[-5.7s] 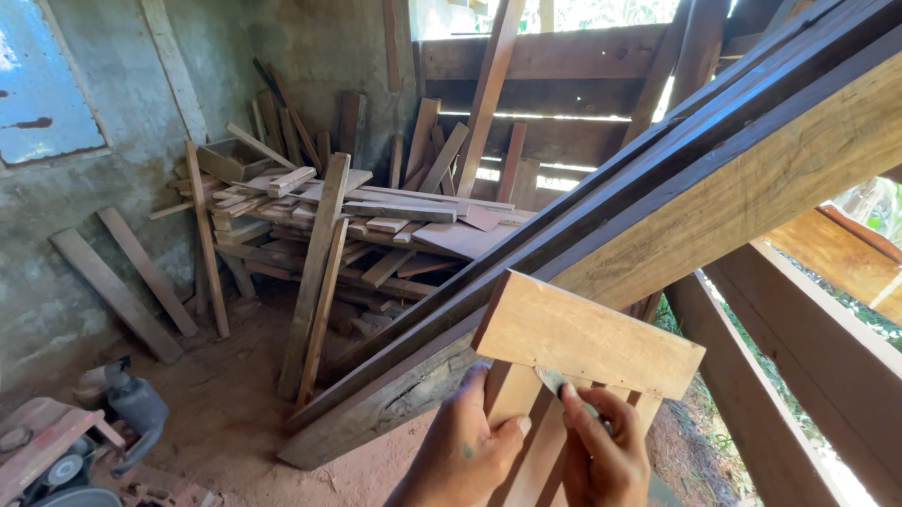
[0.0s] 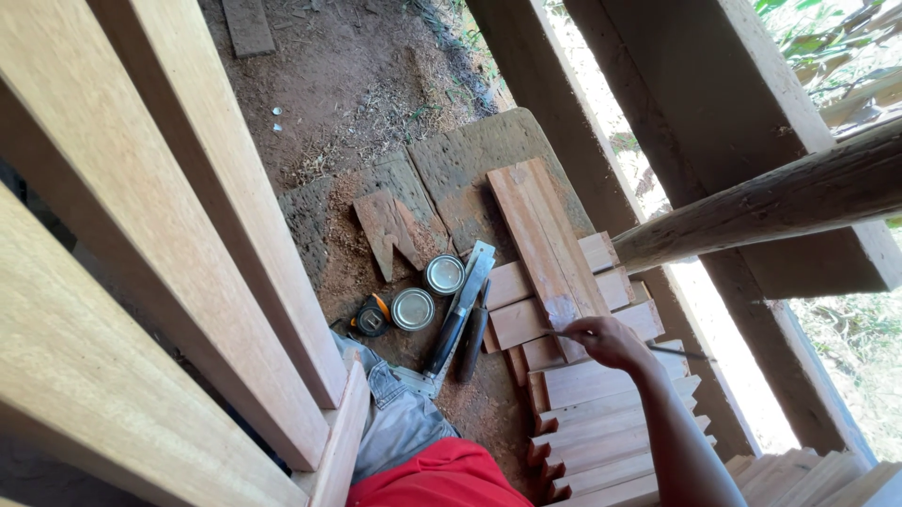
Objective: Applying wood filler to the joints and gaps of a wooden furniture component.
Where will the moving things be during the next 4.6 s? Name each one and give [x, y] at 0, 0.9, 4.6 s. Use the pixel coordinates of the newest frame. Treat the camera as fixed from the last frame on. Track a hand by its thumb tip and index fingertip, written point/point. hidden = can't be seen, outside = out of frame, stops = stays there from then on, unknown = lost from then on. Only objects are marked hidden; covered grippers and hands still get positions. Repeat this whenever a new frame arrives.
slatted wooden furniture panel: hidden [47, 193] [67, 82]
thin metal blade: [657, 349] [146, 154] [255, 35]
right hand: [576, 333]/[564, 330] [204, 182]/[144, 152] [304, 96]/[295, 56]

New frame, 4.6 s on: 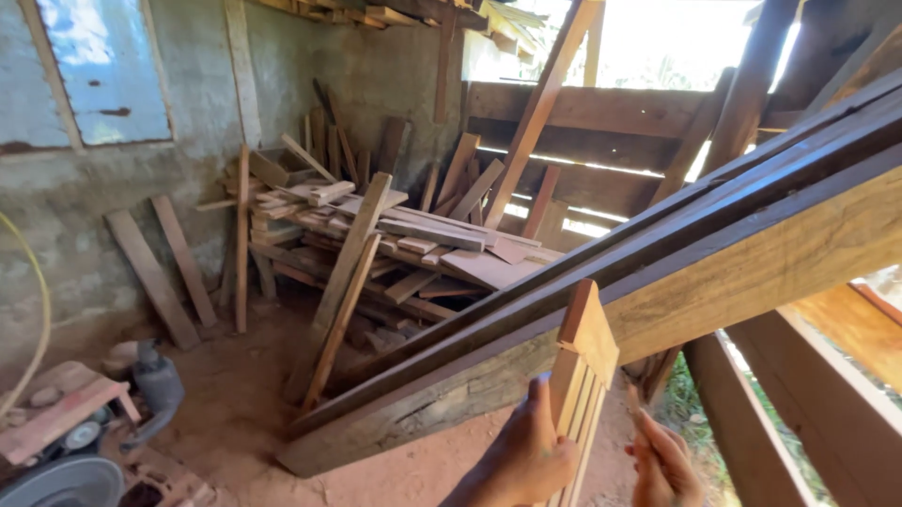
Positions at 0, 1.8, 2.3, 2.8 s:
slatted wooden furniture panel: [581, 387] hidden [576, 414] [593, 437]
thin metal blade: [633, 399] [679, 427] [662, 462] outside
right hand: [641, 441]/[649, 420] [685, 455]/[697, 426] [667, 491]/[673, 455] outside/[708, 493]

